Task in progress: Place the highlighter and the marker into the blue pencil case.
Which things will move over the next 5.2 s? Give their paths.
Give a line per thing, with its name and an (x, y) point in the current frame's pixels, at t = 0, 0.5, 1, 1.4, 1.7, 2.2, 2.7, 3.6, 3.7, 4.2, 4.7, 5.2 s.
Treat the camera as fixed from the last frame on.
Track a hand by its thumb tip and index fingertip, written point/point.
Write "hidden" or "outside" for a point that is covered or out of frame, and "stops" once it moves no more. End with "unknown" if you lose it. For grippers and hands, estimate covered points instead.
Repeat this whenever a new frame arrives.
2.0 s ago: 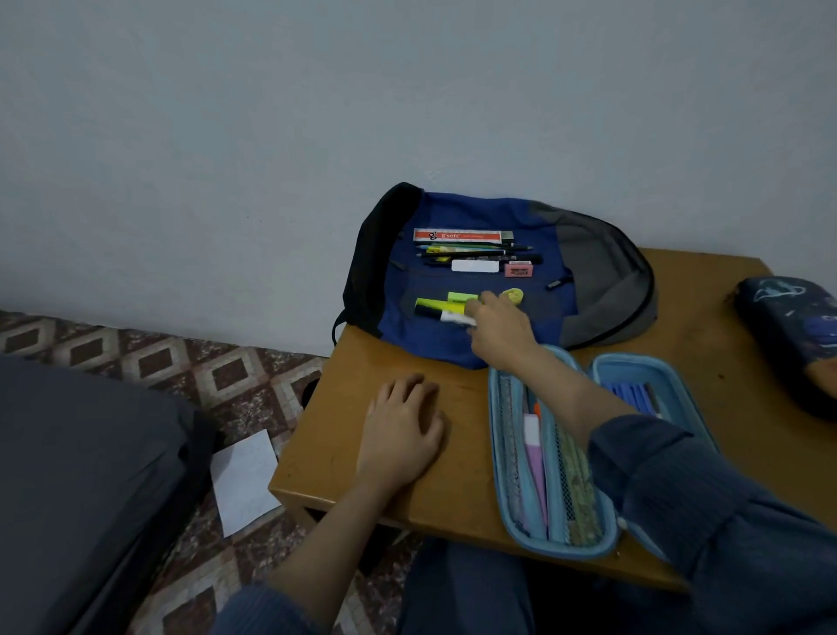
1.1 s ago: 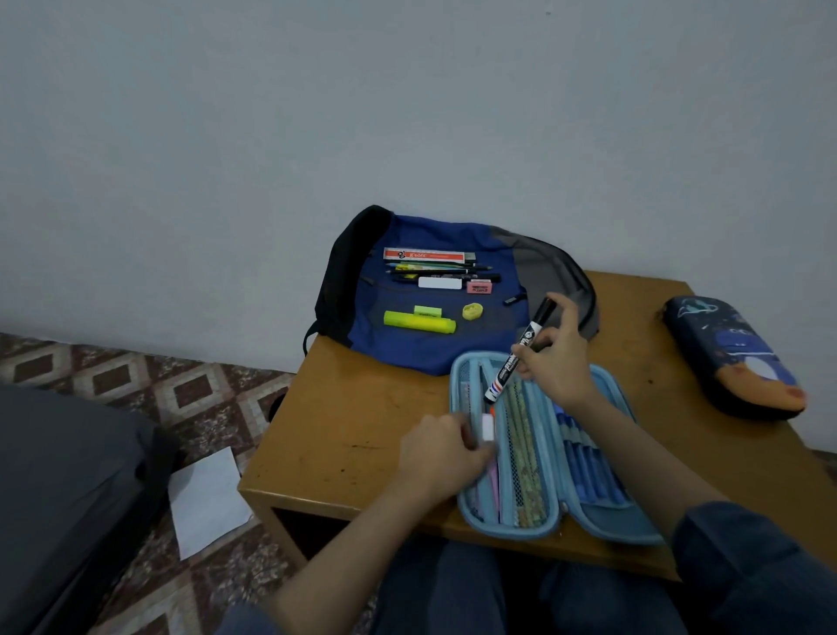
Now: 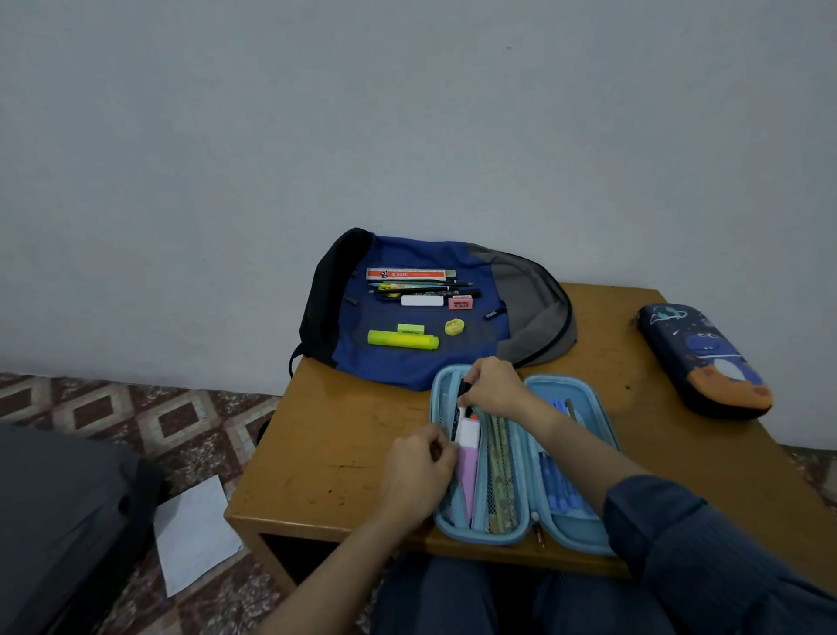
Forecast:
white marker with black cap: (459, 416) (454, 441) (471, 511) stops
left hand: (454, 438)/(454, 454) (458, 441)/(456, 458) (455, 442)/(454, 457) (456, 444)/(454, 455) (482, 470)/(472, 420) (470, 460)/(466, 421) (471, 463)/(461, 410) (468, 468)/(462, 412) (469, 467)/(461, 413) (450, 443)/(445, 406) (437, 420)/(422, 380) (391, 406)/(374, 372)
right hand: (458, 401)/(475, 401) (461, 402)/(449, 387) (454, 433)/(457, 396) (455, 424)/(463, 415) (463, 436)/(457, 420) (468, 442)/(462, 418) (469, 452)/(477, 433) (475, 452)/(461, 412) (472, 450)/(459, 410) (469, 450)/(467, 402) (461, 408)/(465, 381) (446, 343)/(445, 334)

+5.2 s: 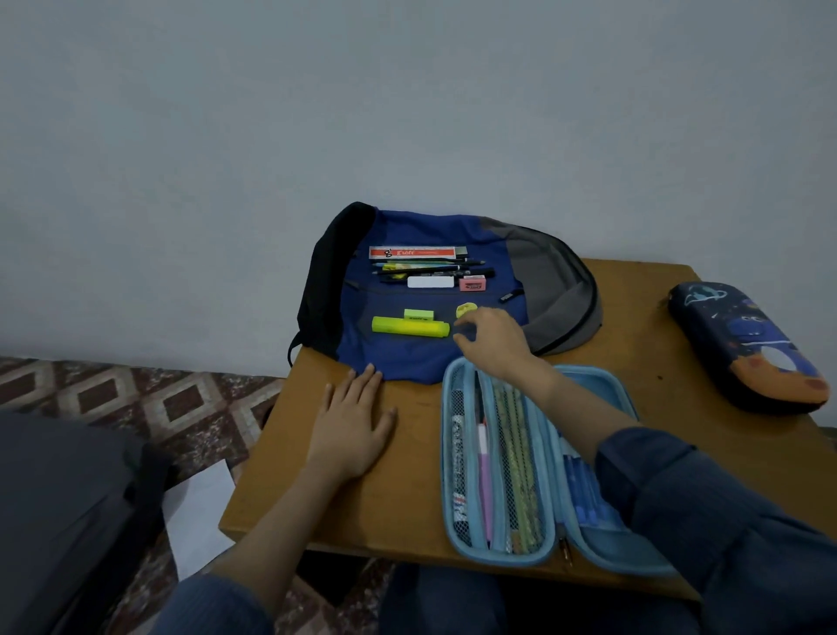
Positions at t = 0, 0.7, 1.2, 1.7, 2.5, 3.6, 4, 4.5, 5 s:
small green eraser: (418, 314) (422, 304) (480, 360) (486, 380) (473, 406) (476, 406) (476, 406) (476, 406) hidden
round yellow sharpener: (466, 310) (466, 310) (466, 310) (466, 310) (466, 310) (462, 314) (478, 326) (486, 373) (484, 386)
left hand: (397, 403)/(379, 364) (394, 403)/(379, 363) (398, 402)/(378, 367) (482, 427)/(462, 440) (464, 422)/(453, 441) (421, 412)/(423, 387) (421, 413)/(423, 388) (421, 414)/(424, 392) (489, 404)/(461, 402)
right hand: (457, 331)/(456, 321) (432, 314)/(420, 302) (481, 352)/(486, 343) (491, 374)/(486, 363) (476, 393)/(471, 383) (478, 330)/(452, 296) (478, 331)/(481, 318) (486, 372)/(487, 364) (491, 380)/(489, 367)

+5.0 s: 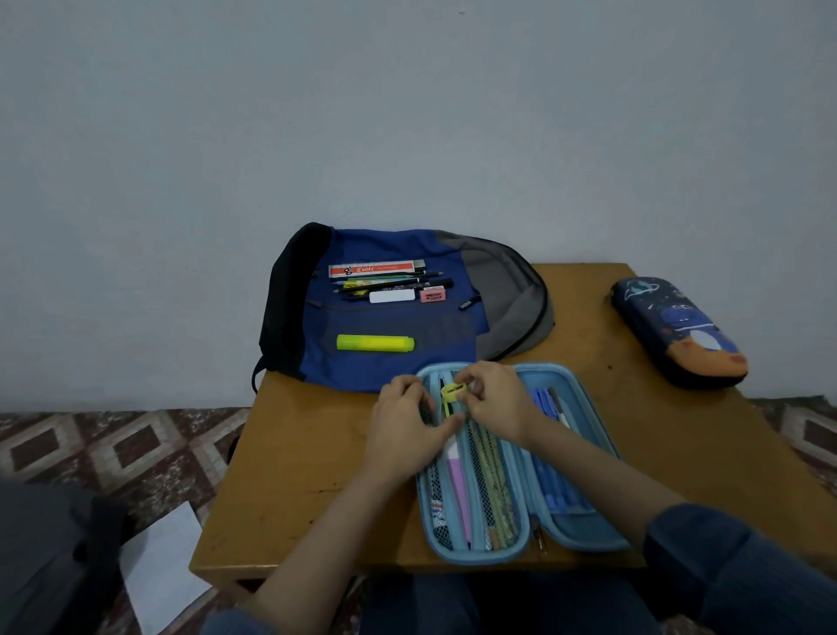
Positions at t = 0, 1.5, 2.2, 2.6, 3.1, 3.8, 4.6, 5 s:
round yellow sharpener: (452, 391) (425, 391) stops
left hand: (458, 408)/(432, 410) (452, 451)/(437, 393) (460, 454)/(440, 398) (445, 444)/(426, 395) (443, 446)/(425, 396) (445, 447)/(425, 396) (446, 448)/(424, 396) (440, 441)/(422, 396)
right hand: (458, 385)/(456, 373) (450, 407)/(460, 397) (459, 408)/(456, 424) (464, 392)/(461, 405) (443, 370)/(449, 381) (440, 372)/(449, 366) (446, 396)/(458, 401) (452, 423)/(466, 426)

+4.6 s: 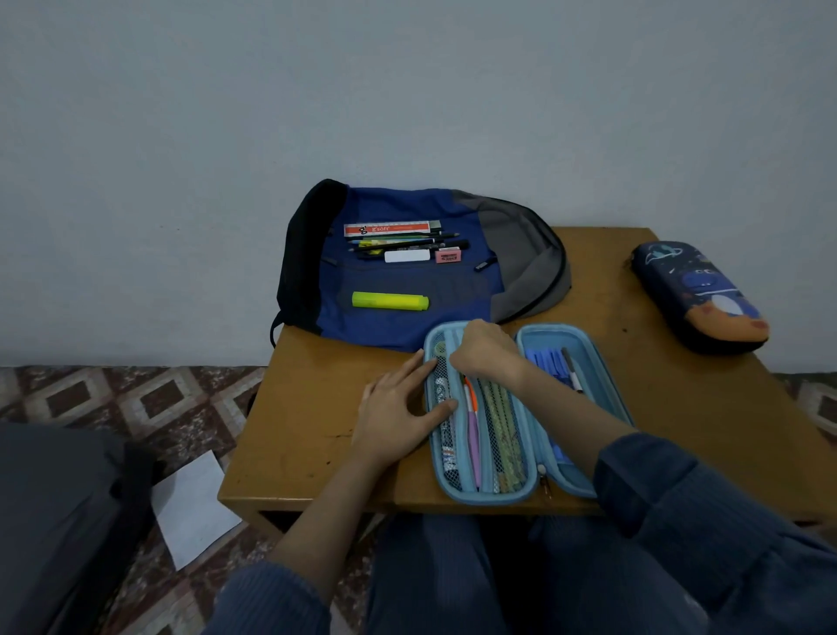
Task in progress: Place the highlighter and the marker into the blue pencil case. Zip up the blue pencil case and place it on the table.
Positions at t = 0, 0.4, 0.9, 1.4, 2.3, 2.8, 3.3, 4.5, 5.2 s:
yellow highlighter: (390, 301) (390, 301) (390, 301) (390, 301) (387, 301) (435, 283) (599, 364) (590, 408) hidden
blue pencil case: (528, 411) (527, 411) (529, 410) (528, 414) (528, 413) (528, 413) (528, 413) (547, 409) (574, 423)
left hand: (458, 399)/(438, 351) (452, 394)/(436, 352) (455, 396)/(434, 353) (460, 396)/(435, 355) (391, 364)/(369, 327) (396, 365)/(371, 331) (390, 366)/(370, 336) (515, 347)/(501, 295) (587, 405)/(609, 387)
right hand: (459, 353)/(471, 356) (464, 377)/(479, 379) (472, 437)/(476, 444) (471, 452)/(482, 459) (405, 307)/(396, 281) (445, 299)/(453, 292) (592, 380)/(633, 390) (609, 398)/(612, 416) (635, 400)/(619, 430)

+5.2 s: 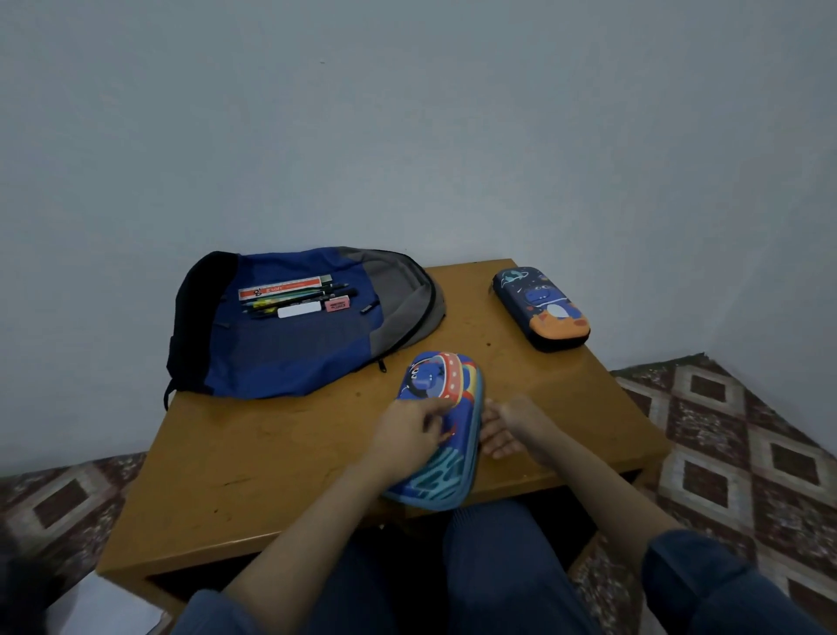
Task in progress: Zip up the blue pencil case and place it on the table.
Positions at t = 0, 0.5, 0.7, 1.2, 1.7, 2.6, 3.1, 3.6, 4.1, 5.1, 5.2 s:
blue pencil case: (438, 428) (431, 430) (431, 430) (423, 442) (429, 426) (402, 405) (424, 387) (427, 377) (419, 384) (431, 373) (461, 360)
left hand: (435, 409)/(455, 391) (376, 478)/(393, 454) (370, 482)/(378, 482) (320, 423)/(327, 424) (347, 428)/(352, 425) (337, 437)/(344, 440) (339, 419)/(344, 423) (352, 420)/(348, 428) (366, 400)/(374, 416) (408, 367)/(370, 346) (408, 361)/(373, 336)
right hand: (483, 399)/(476, 427) (421, 428)/(394, 398) (425, 465)/(380, 414) (437, 472)/(403, 388) (397, 447)/(445, 408) (397, 374)/(404, 393) (429, 375)/(431, 380) (424, 373)/(433, 373) (418, 378)/(427, 383) (453, 375)/(453, 380) (479, 364)/(477, 371)

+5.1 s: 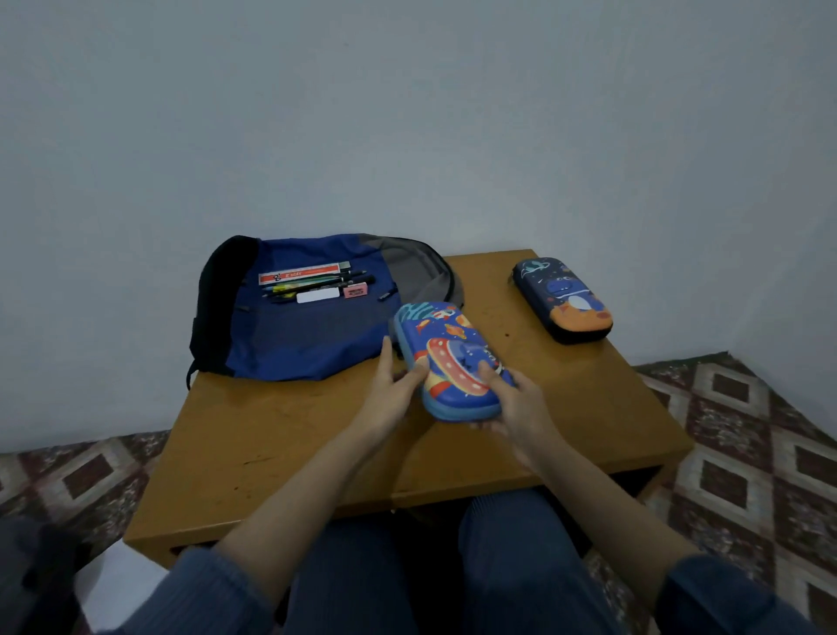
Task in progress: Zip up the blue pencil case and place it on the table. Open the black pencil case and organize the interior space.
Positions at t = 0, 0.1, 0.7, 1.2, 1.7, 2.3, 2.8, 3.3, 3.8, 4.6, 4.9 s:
blue pencil case: (451, 361) (482, 349) (504, 304) (495, 297) stops
black space-print pencil case: (562, 300) (562, 300) (562, 300) (562, 300) (562, 300) (562, 300) (561, 296) (560, 297) (562, 291) (376, 328) (436, 349)
left hand: (429, 355)/(390, 333) (428, 348)/(394, 322) (410, 368)/(394, 332) (411, 366)/(395, 333) (409, 370)/(394, 338) (389, 409)/(378, 362) (403, 400)/(385, 364) (409, 394)/(391, 356) (395, 382)/(375, 355) (304, 339)/(308, 342) (389, 368)/(385, 367)
right hand: (474, 364)/(473, 370) (501, 354)/(498, 361) (505, 330)/(541, 327) (492, 334)/(517, 299) (497, 339)/(495, 300) (521, 340)/(529, 318) (555, 329)/(572, 307) (546, 332)/(580, 292) (543, 302)/(572, 291) (433, 349)/(457, 285) (414, 354)/(426, 360)

